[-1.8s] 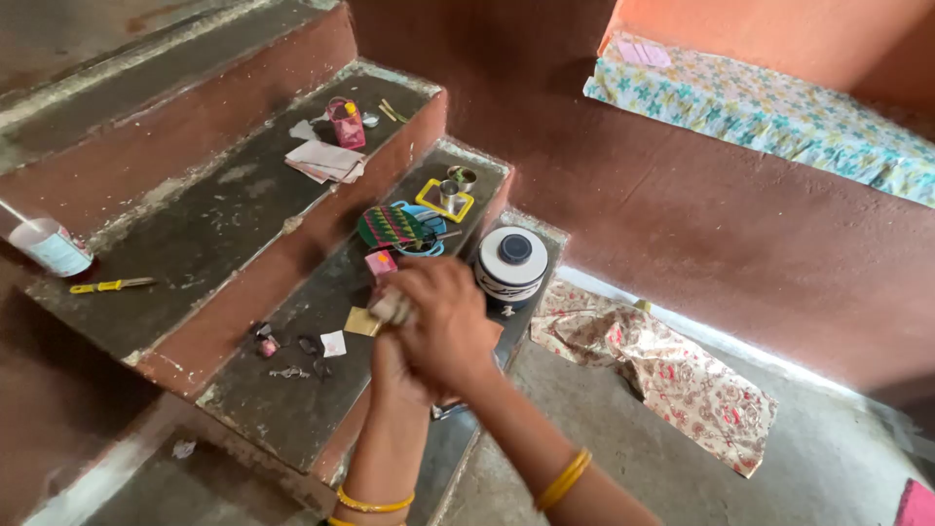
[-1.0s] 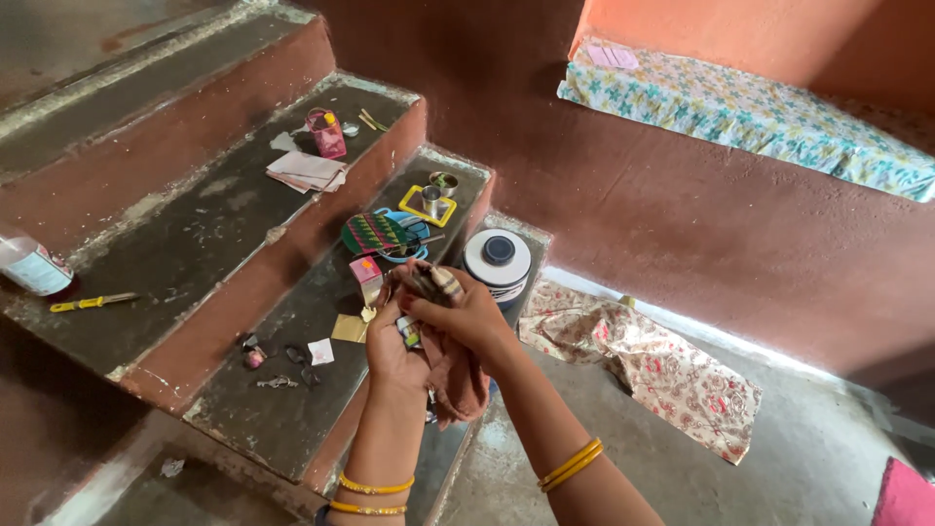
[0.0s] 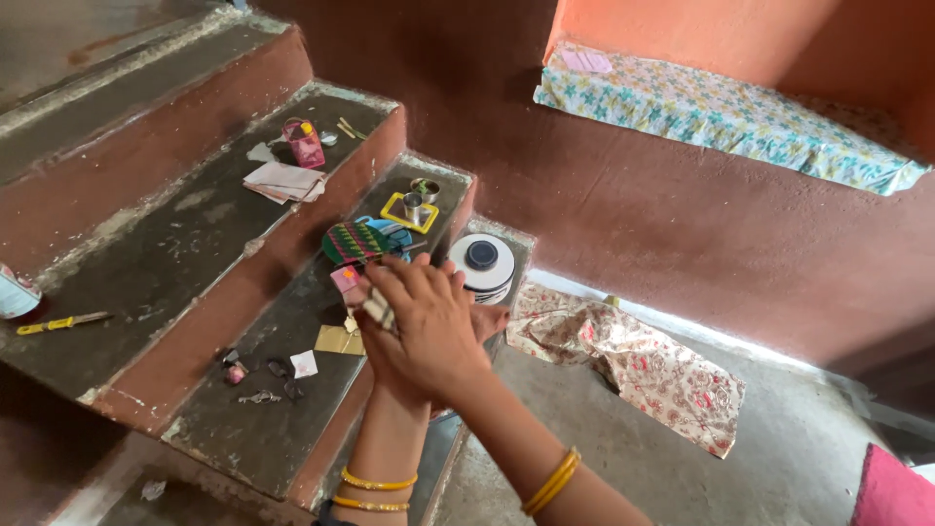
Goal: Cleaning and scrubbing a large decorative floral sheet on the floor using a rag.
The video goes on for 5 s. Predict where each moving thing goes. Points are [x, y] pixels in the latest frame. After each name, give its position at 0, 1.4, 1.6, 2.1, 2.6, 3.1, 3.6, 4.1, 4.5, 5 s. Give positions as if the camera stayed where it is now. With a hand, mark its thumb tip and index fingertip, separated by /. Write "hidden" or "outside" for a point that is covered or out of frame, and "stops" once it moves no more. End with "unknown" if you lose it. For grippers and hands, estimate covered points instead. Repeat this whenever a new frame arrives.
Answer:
pinkish-brown striped rag: [380, 307] [454, 351] [438, 378] [473, 336] [425, 373] [461, 463] [457, 411] [600, 518] outside outside
green and white medicine strip: hidden hidden hidden [439, 351] [437, 345] [435, 341] [479, 351] [529, 363] [715, 394] [901, 396]
small round white container: hidden [406, 350] [415, 344] [436, 330] [445, 333] [454, 337] [463, 341] [510, 333] [689, 353] [855, 361]
key ring with printed tag: hidden hidden hidden hidden hidden hidden hidden [511, 364] [689, 392] [855, 401]
left hand: [361, 289]/[419, 255] [407, 316]/[430, 295] [419, 319]/[441, 296] [406, 321]/[437, 309] [414, 313]/[446, 298] [418, 314]/[425, 304] [443, 323]/[465, 319] [495, 305]/[528, 302] [673, 319]/[708, 322] [854, 320]/[866, 326]
right hand: [366, 321]/[371, 271] [449, 304]/[439, 261] [438, 331]/[420, 299] [480, 312]/[473, 258] [414, 381]/[417, 338] [447, 420]/[423, 386] [471, 423]/[447, 372] [591, 475]/[567, 435] [781, 454]/[785, 436] outside/[930, 429]

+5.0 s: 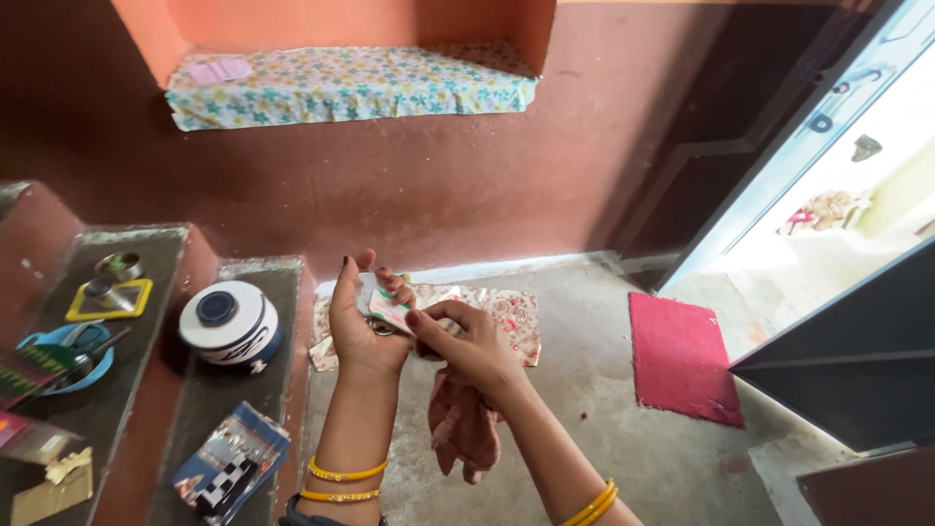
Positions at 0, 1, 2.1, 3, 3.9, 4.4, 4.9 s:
pinkish-brown striped rag: [462, 413] [512, 125] outside outside outside outside outside
green and white medicine strip: [392, 310] [496, 55] outside outside outside hidden hidden
small round white container: [368, 292] [467, 112] outside outside outside outside outside
key ring with printed tag: [381, 326] [493, 109] outside outside outside outside outside
left hand: [345, 259]/[368, 257] [487, 105]/[487, 107] outside outside outside outside outside
right hand: [414, 318]/[418, 326] [504, 61]/[500, 71] outside outside outside outside outside

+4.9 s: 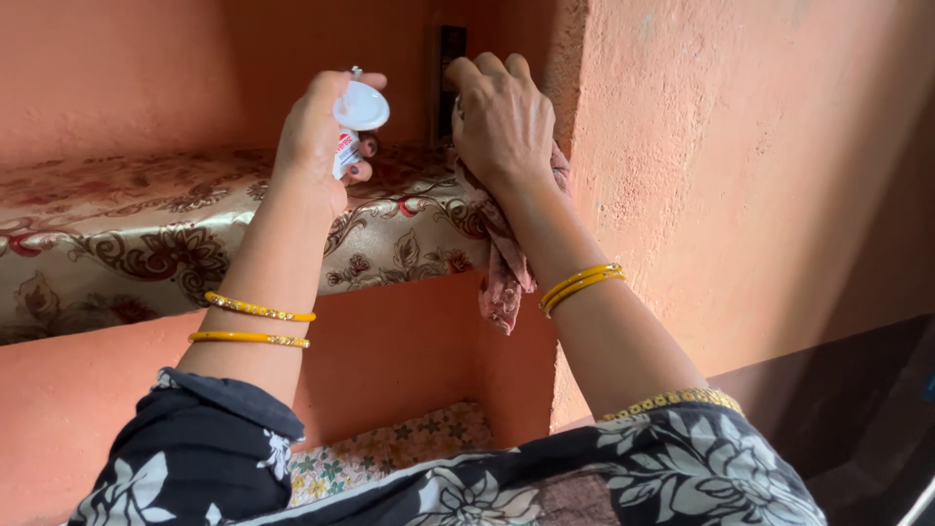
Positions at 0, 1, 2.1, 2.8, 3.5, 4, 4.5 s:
pinkish-brown striped rag: [500, 248] [446, 239] [460, 250] [475, 239] [479, 249] [468, 240] [382, 461]
small round white container: [359, 107] [390, 121] hidden hidden hidden hidden hidden
key ring with printed tag: [346, 153] [340, 162] [356, 152] [429, 109] [418, 146] [424, 198] [424, 198]
left hand: [349, 84]/[378, 88] [325, 95]/[342, 90] [361, 66]/[364, 85] [406, 123]/[406, 118] [395, 143]/[398, 120] [360, 77]/[361, 70] [371, 384]/[356, 314]
right hand: [464, 103]/[461, 82] [388, 116]/[425, 104] [372, 131]/[373, 98] [456, 85]/[460, 79] [432, 148]/[444, 131] [448, 63]/[449, 67] [382, 274]/[376, 268]

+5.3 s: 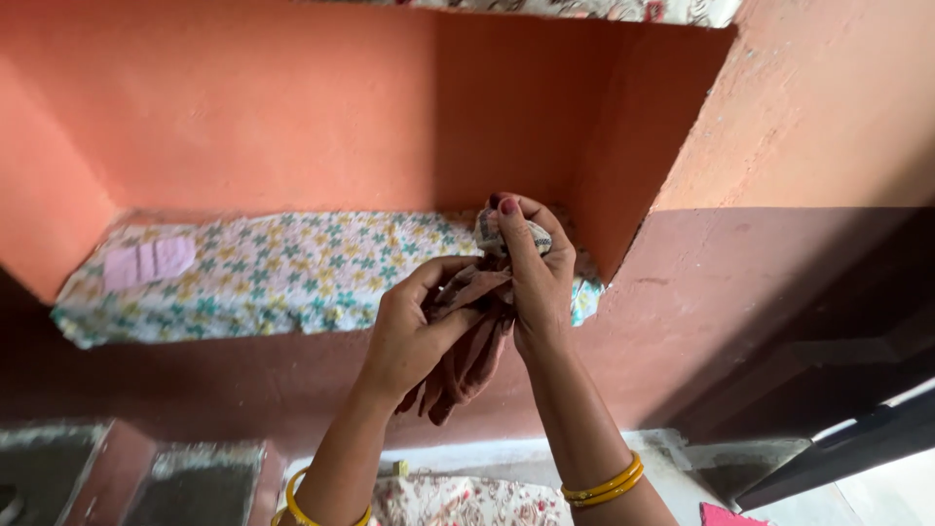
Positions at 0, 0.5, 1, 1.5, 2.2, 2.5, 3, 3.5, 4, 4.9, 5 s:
pinkish-brown striped rag: [475, 321] [492, 508] outside outside hidden hidden hidden hidden hidden hidden hidden
left hand: [480, 305]/[481, 266] [472, 466]/[474, 450] outside outside unknown
right hand: [512, 207]/[499, 201] [498, 485]/[501, 371] outside outside unknown

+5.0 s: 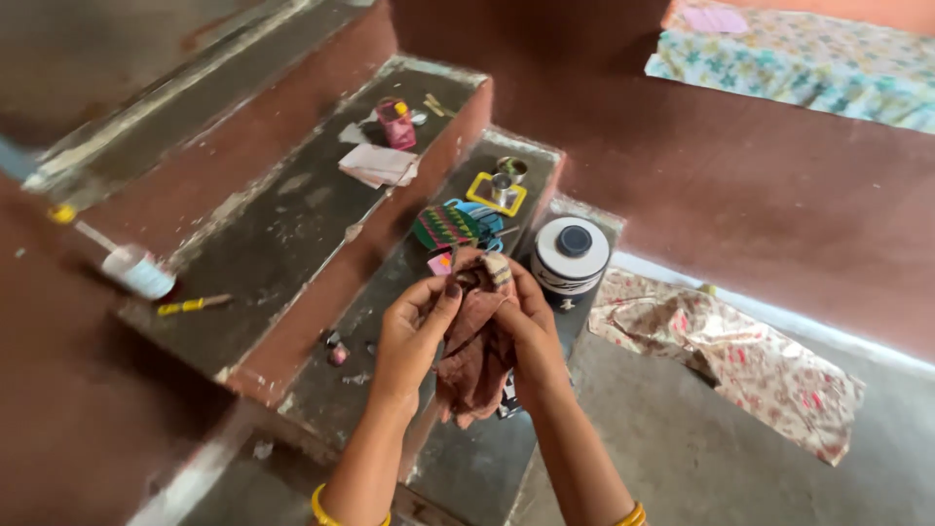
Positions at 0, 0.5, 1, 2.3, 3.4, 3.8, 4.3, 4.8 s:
pinkish-brown striped rag: [475, 333] [394, 378] [387, 434] [410, 442] [408, 438] [406, 434] [373, 382] [437, 362]
small silver metal keychain: [355, 378] [355, 378] [355, 378] [382, 418] hidden hidden hidden hidden
black key bunch: [332, 339] [332, 339] [332, 339] [332, 339] [345, 385] [336, 370] [361, 372] [406, 374]
left hand: [454, 288]/[468, 283] [380, 330]/[396, 325] [340, 388]/[347, 385] [381, 423]/[380, 406] [353, 393]/[332, 390] [329, 374]/[334, 376] [389, 396]/[389, 377] [399, 357]/[417, 356]
right hand: [495, 300]/[494, 258] [416, 348]/[429, 309] [401, 401]/[413, 369] [419, 425]/[425, 408] [416, 423]/[422, 407] [416, 418]/[421, 403] [372, 393]/[381, 359] [447, 338]/[449, 318]

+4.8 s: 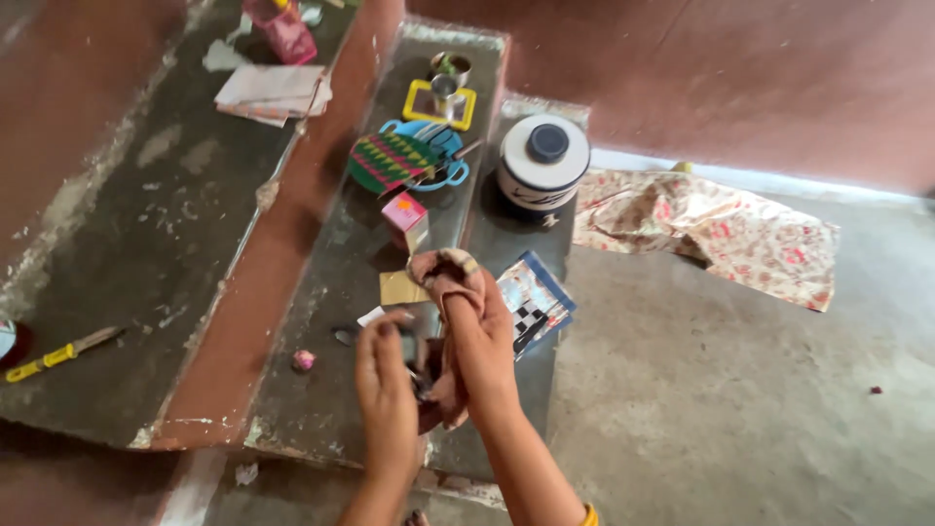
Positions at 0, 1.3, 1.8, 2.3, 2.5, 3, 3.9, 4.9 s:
pinkish-brown striped rag: [444, 324] [659, 329] [672, 383] [685, 320] [644, 368] [706, 309] [758, 362] outside
black key bunch: [413, 358] hidden [572, 249] [611, 254] [570, 214] hidden hidden [924, 270]
left hand: [391, 331]/[412, 320] [618, 238]/[628, 224] [556, 180]/[570, 194] [603, 195]/[627, 168] [561, 164]/[580, 140] [648, 212]/[689, 165] [694, 232]/[770, 236] [861, 227]/[875, 219]
right hand: [450, 290]/[443, 263] [668, 288]/[673, 223] [666, 379]/[673, 292] [655, 347]/[738, 259] [634, 388]/[665, 308] [676, 367]/[785, 261] [756, 402]/[858, 302] outside

